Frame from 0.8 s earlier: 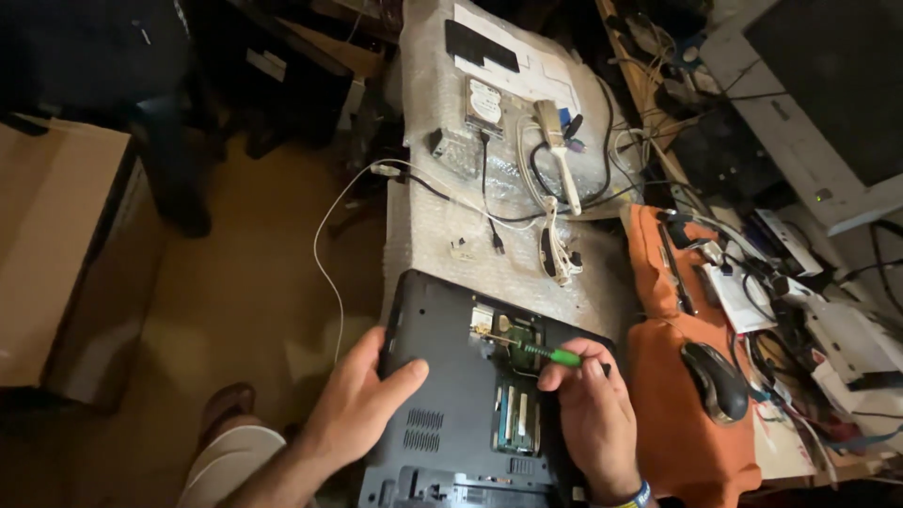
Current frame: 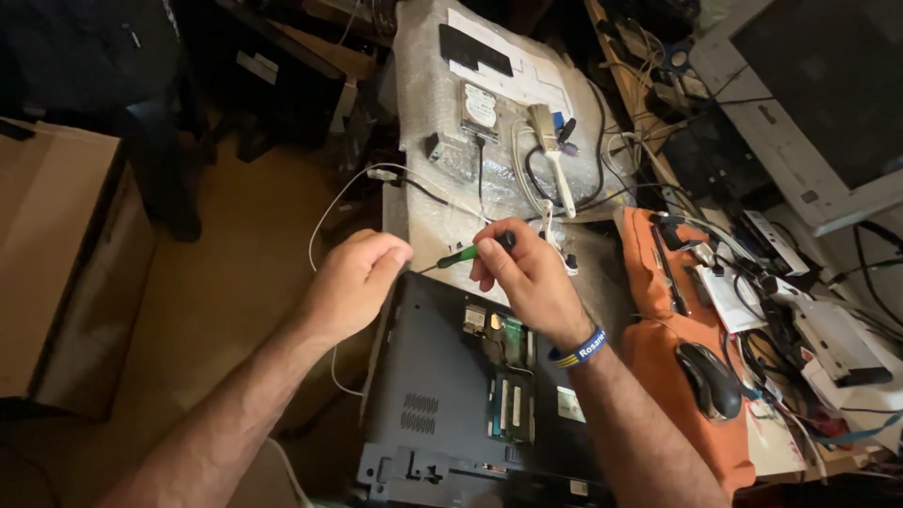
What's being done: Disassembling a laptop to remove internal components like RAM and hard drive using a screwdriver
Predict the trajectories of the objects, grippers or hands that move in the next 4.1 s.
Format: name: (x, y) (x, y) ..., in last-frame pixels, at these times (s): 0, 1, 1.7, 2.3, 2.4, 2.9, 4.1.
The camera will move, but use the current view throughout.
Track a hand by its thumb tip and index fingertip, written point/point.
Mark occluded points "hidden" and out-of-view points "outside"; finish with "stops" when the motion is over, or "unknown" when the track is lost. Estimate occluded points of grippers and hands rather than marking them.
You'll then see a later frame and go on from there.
green and black screwdriver: (466, 254) (443, 239) hidden hidden hidden hidden hidden
left hand: (402, 251)/(412, 252) (431, 261)/(436, 245) (432, 260)/(448, 246) (438, 258)/(440, 249) (439, 257)/(437, 247) (443, 261)/(436, 257) (456, 269)/(430, 250)
right hand: (485, 242)/(475, 242) (439, 242)/(447, 224) (421, 237)/(444, 230) (425, 238)/(431, 229) (420, 240)/(426, 233) (433, 256)/(445, 239) (428, 240)/(448, 232)

